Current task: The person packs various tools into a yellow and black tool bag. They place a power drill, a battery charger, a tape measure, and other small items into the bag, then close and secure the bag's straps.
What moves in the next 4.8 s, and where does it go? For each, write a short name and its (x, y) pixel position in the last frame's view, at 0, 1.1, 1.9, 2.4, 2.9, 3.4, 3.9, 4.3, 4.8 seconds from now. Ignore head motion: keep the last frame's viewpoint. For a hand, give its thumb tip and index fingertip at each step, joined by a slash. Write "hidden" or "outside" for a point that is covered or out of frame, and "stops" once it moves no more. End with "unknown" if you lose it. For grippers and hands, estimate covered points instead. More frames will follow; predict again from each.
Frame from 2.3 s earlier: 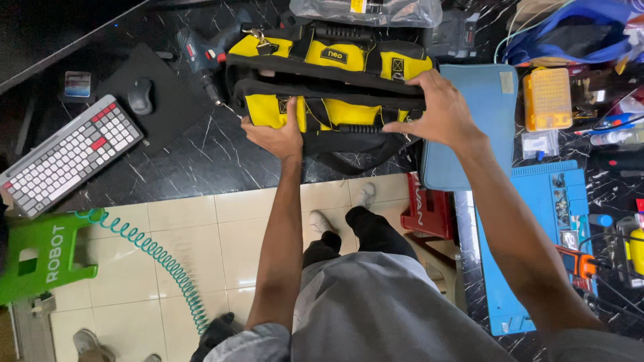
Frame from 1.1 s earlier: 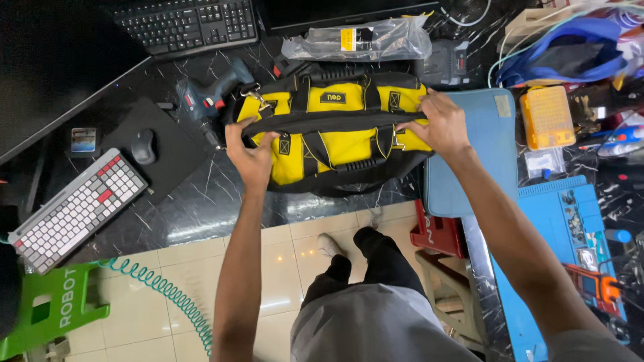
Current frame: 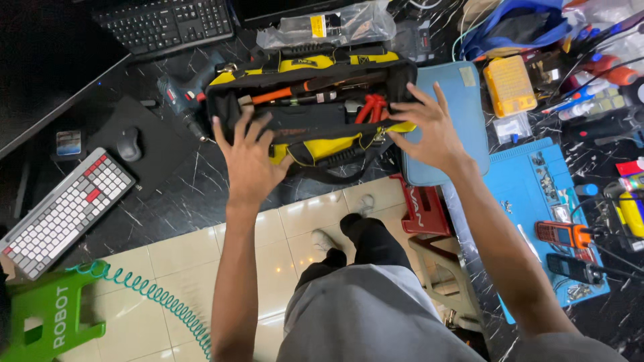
black battery charger with cord: (411, 42) (411, 42) (411, 42) (412, 39) (429, 30) (486, 4) (433, 9) (324, 27) (343, 44)
left hand: (286, 156)/(276, 139) (350, 115)/(331, 93) (360, 135)/(341, 120) (362, 132)/(342, 118) (365, 116)/(344, 109) (377, 15)/(367, 25) outside/(379, 2) outside (291, 0)/outside
right hand: (387, 132)/(391, 119) (383, 72)/(423, 21) (395, 75)/(392, 18) (395, 59)/(400, 23) (409, 33)/(422, 9) outside outside outside outside/(317, 3)

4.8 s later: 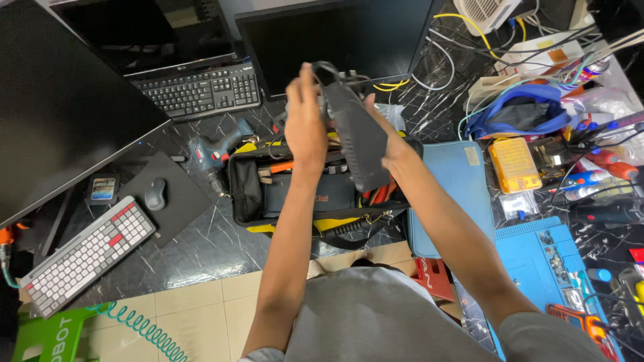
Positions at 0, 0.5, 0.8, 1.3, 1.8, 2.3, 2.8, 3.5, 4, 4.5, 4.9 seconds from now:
black battery charger with cord: (357, 136) (366, 114) (373, 101) (344, 109) (336, 136) (348, 161) outside (123, 256) (156, 128) stops
long tool in clear plastic wrap with yellow label: (390, 116) (390, 116) (390, 116) (390, 116) (390, 116) (390, 116) (390, 116) (390, 116) (390, 116) (335, 108) (345, 117)
blue cordless power drill: (213, 153) (213, 153) (213, 153) (213, 153) (213, 153) (213, 153) (213, 153) (213, 153) (223, 156) (222, 154) (218, 135)
left hand: (315, 94)/(307, 63) (327, 110)/(324, 80) (321, 117)/(311, 83) (316, 92)/(302, 64) (334, 158)/(327, 144) (345, 207)/(345, 183) (145, 251)/(163, 214) (210, 223)/(187, 216) (245, 170)/(211, 168) (237, 174)/(207, 171) (230, 150)/(213, 151)
right hand: (363, 96)/(337, 96) (359, 80)/(336, 91) (384, 81)/(340, 87) (358, 105)/(362, 100) (340, 114)/(336, 99) (359, 153)/(334, 144) (164, 203)/(183, 171) (209, 223)/(223, 197) (213, 166)/(210, 155) (343, 118)/(356, 107) (354, 130)/(358, 110)

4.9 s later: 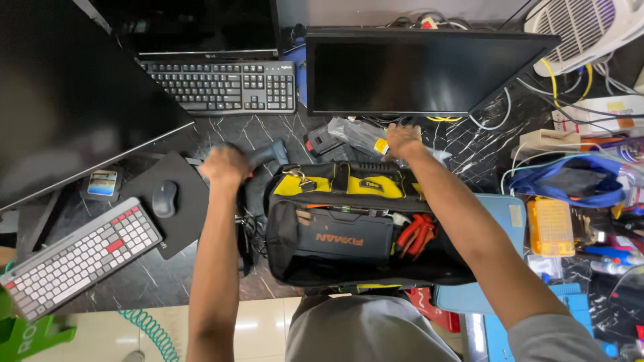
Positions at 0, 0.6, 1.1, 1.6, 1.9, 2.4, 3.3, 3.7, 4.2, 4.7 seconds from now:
long tool in clear plastic wrap with yellow label: (380, 143) (364, 123) (213, 116) (192, 133) (196, 137) (197, 140) (196, 152) (283, 123) (330, 168) (332, 172)
black and red drill battery pack: (322, 142) (322, 142) (322, 142) (322, 142) (320, 139) (319, 139) (337, 119) (414, 184) (409, 241) (401, 232)
left hand: (251, 165)/(231, 160) (326, 121)/(271, 85) (261, 114)/(244, 109) (215, 136)/(201, 121) (219, 138)/(203, 124) (224, 142)/(209, 132) (223, 149)/(211, 134) (271, 160)/(260, 144) (328, 182)/(333, 162) (326, 183)/(333, 163)
right hand: (385, 155)/(392, 133) (376, 133)/(378, 123) (316, 127)/(314, 116) (344, 153)/(301, 155) (344, 155)/(313, 150) (325, 159)/(302, 143) (347, 123)/(319, 112) (446, 202)/(391, 173) (410, 275)/(397, 214) (412, 248)/(393, 218)

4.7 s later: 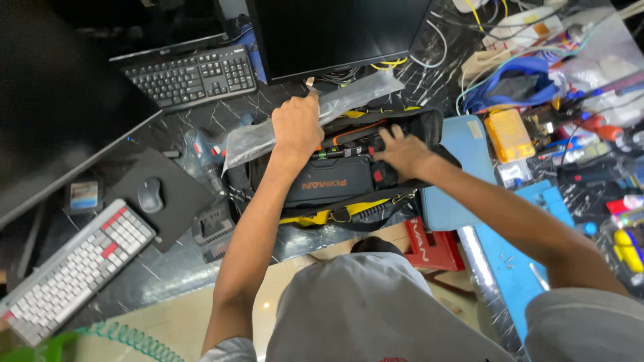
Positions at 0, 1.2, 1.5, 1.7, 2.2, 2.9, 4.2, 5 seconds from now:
long tool in clear plastic wrap with yellow label: (312, 114) (351, 152) (344, 145) (338, 147) (338, 149) (360, 138) stops
blue cordless power drill: (204, 153) (204, 153) (204, 153) (204, 153) (211, 147) (220, 146) (375, 131) (347, 164)
left hand: (309, 127)/(311, 108) (292, 164)/(297, 162) (290, 150)/(295, 154) (288, 155)/(290, 159) (205, 158)/(197, 154) (235, 173)/(217, 173) (356, 171)/(337, 138) (368, 210)/(337, 185)
right hand: (404, 182)/(380, 160) (374, 138)/(364, 134) (367, 132)/(353, 128) (364, 135)/(354, 127) (345, 162)/(332, 142) (270, 132)/(269, 127) (393, 172)/(397, 165) (366, 153)/(331, 148)

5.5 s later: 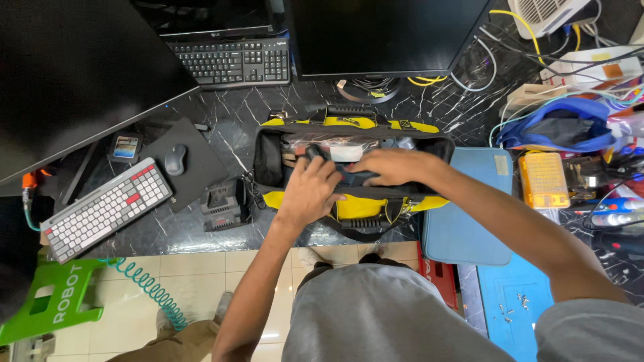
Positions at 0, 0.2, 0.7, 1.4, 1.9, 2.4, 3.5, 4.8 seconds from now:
blue cordless power drill: (352, 175) (356, 161) (356, 161) (356, 161) (356, 161) (356, 161) (368, 170) (347, 167)
left hand: (344, 198)/(336, 178) (346, 193)/(323, 138) (341, 176)/(318, 143) (340, 169)/(319, 146) (347, 188)/(319, 140) (350, 194)/(323, 129) (376, 204)/(401, 156) (377, 196)/(388, 162)
right hand: (364, 183)/(345, 174) (364, 172)/(363, 138) (373, 184)/(372, 136) (395, 176)/(415, 153) (392, 171)/(407, 150) (390, 191)/(397, 180) (402, 166)/(403, 154) (392, 181)/(391, 160)

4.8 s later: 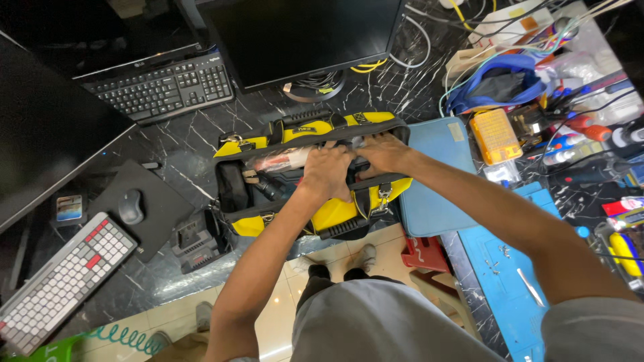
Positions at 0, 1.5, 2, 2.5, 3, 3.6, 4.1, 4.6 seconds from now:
yellow and black tool bag: (314, 173) (313, 176) (317, 176) (315, 175) (313, 178) (318, 176) (313, 184) (312, 189)
left hand: (348, 197)/(351, 160) (316, 188)/(286, 161) (313, 180)/(291, 176) (301, 186)/(270, 167) (303, 182)/(273, 181) (309, 183)/(276, 178) (322, 187)/(307, 163) (327, 182)/(310, 164)
right hand: (360, 176)/(354, 156) (350, 172)/(367, 161) (345, 165)/(362, 158) (350, 161)/(363, 155) (351, 166)/(368, 161) (323, 175)/(332, 149) (322, 170)/(332, 155) (329, 202)/(332, 178)

